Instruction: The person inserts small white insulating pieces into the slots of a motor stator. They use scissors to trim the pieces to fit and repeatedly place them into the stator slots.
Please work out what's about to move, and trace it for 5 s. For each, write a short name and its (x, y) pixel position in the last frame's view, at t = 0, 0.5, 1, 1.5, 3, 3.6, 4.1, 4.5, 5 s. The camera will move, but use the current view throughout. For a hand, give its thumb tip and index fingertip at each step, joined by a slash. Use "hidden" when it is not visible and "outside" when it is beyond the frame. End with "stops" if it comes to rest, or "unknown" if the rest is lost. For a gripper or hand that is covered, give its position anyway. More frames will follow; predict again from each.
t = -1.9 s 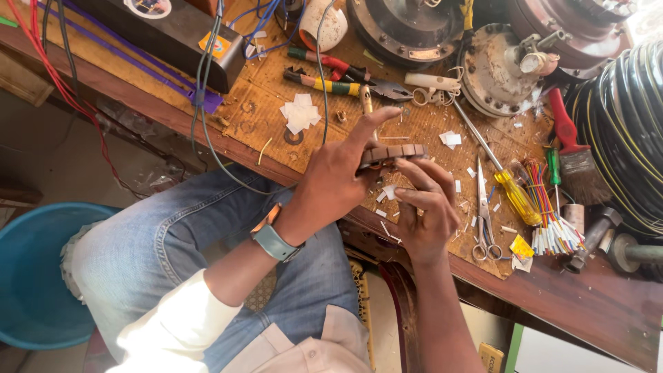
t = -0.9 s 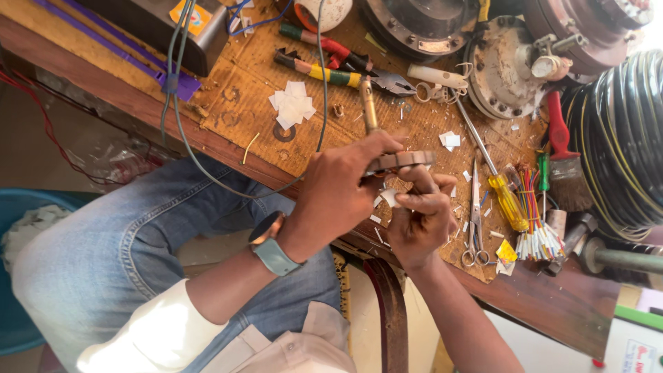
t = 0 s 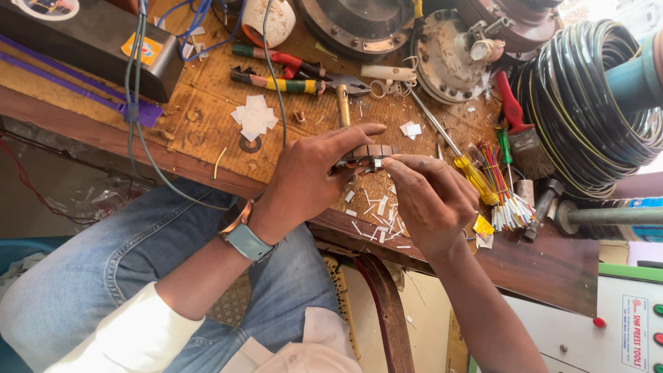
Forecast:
motor stator with metal shaft: (365, 154) (371, 158) (376, 161) (383, 167) (366, 162) (375, 157) (375, 158) (379, 153) (386, 146)
small white insulating piece: (378, 164) (378, 171) (387, 171) (388, 178) (372, 169) (379, 166) (379, 165) (382, 161) (387, 152)
left hand: (358, 165)/(383, 130) (360, 169)/(382, 144) (359, 174)/(385, 142) (365, 174)/(383, 153) (365, 177)/(376, 150) (374, 168)/(385, 150) (371, 167)/(382, 147) (377, 164)/(383, 147) (377, 160)/(380, 149)
right hand: (395, 168)/(390, 156) (403, 176)/(390, 161) (402, 172)/(399, 162) (402, 179)/(400, 171) (385, 174)/(387, 166) (392, 173)/(390, 164) (392, 174)/(392, 165) (392, 170)/(391, 156) (396, 165)/(392, 152)

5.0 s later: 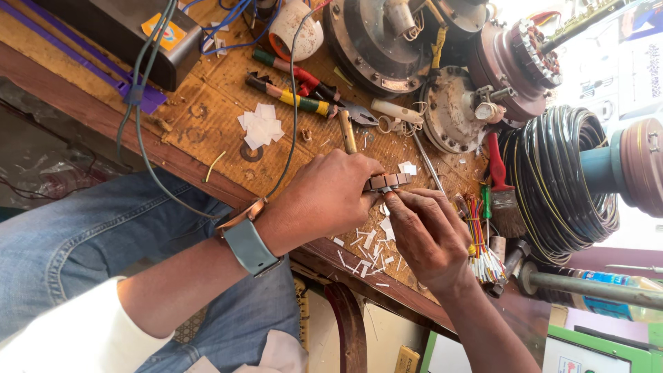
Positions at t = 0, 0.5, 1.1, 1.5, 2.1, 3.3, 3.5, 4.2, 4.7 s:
motor stator with metal shaft: (384, 182) (383, 185) (385, 180) (379, 182) (350, 203) (340, 198) (340, 189) (360, 226) (347, 243)
small white insulating piece: (386, 190) (384, 193) (381, 188) (376, 191) (350, 213) (338, 207) (340, 196) hidden hidden
left hand: (373, 195)/(377, 184) (373, 196)/(383, 184) (373, 193)/(384, 179) (366, 197)/(376, 187) (337, 219)/(370, 190) (331, 214)/(343, 185) (335, 206)/(341, 172) (347, 243)/(360, 202) (348, 260)/(348, 223)
right hand: (391, 204)/(393, 191) (392, 206)/(391, 196) (396, 203)/(389, 189) (390, 207)/(385, 193) (359, 214)/(378, 206) (350, 218)/(357, 176) (347, 219)/(367, 169) (361, 242)/(371, 206) (343, 253)/(357, 226)

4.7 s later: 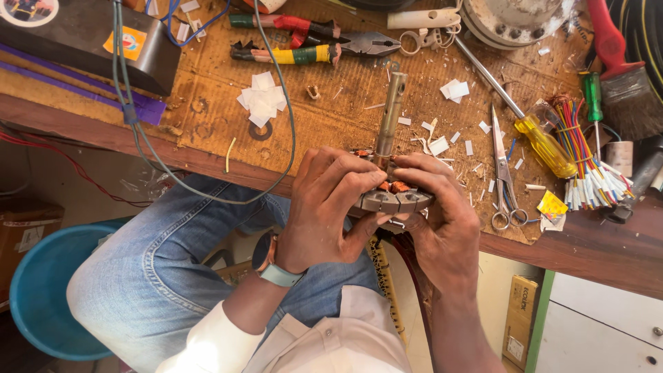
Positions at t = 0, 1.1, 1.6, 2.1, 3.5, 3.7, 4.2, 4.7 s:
motor stator with metal shaft: (387, 195) (366, 165) (347, 175) (357, 130) (400, 151) (389, 150) (372, 118) (378, 149)
small green-handled screwdriver: (594, 106) (594, 106) (594, 106) (594, 106) (594, 106) (594, 106) outside (439, 212)
left hand: (391, 214)/(380, 174) (364, 182)/(352, 146) (341, 187)/(329, 166) (358, 139)/(338, 95) (375, 161)/(404, 130) (374, 160)/(387, 133) (366, 143)/(360, 104) (371, 169)/(367, 135)
right hand: (387, 206)/(399, 173) (375, 171)/(398, 136) (357, 173)/(376, 154) (374, 159)/(417, 126) (603, 180)/(587, 153) (629, 173)/(612, 151) outside (424, 213)/(428, 188)

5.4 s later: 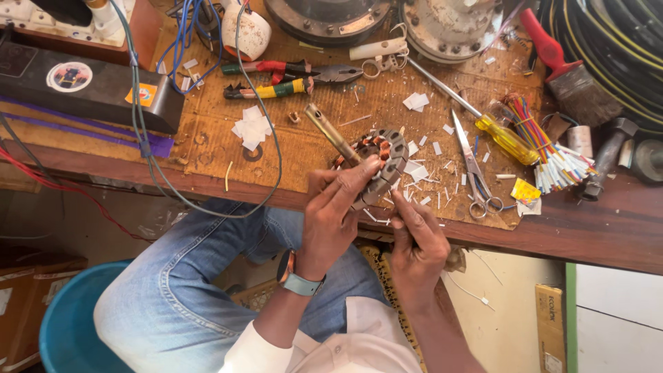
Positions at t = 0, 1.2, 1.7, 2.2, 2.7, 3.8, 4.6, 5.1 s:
motor stator with metal shaft: (371, 168) (382, 169) (349, 138) (363, 139) (371, 149) (381, 171) (375, 171) (350, 136)
small green-handled screwdriver: (402, 214) (416, 216) (404, 203) (398, 164) (398, 177) (403, 213) (390, 212) (552, 137)
left hand: (357, 198)/(373, 161) (370, 199)/(389, 160) (341, 158)/(341, 113) (356, 153)/(366, 123) (360, 160)/(373, 132) (378, 196)/(381, 145) (352, 186)/(382, 144) (340, 152)/(342, 112)
right hand: (393, 214)/(397, 191) (403, 208)/(417, 186) (411, 207)/(405, 181) (413, 164)/(394, 139) (423, 184)/(393, 154) (412, 213)/(417, 189) (396, 218)/(388, 201) (575, 136)/(583, 117)

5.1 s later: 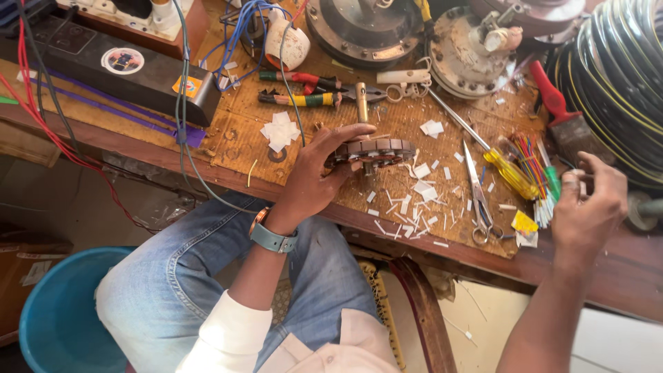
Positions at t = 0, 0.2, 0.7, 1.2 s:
motor stator with metal shaft: (371, 152) (365, 148) (361, 150) (353, 155)
small green-handled screwdriver: (552, 178) (552, 186) (550, 190) (547, 192)
left hand: (358, 167)/(367, 129) (355, 158)/(358, 125) (357, 159)/(349, 132) (344, 160)/(335, 130)
right hand: (571, 180)/(580, 165) (571, 184)/(566, 168) (570, 187)/(564, 178) (563, 192)/(551, 187)

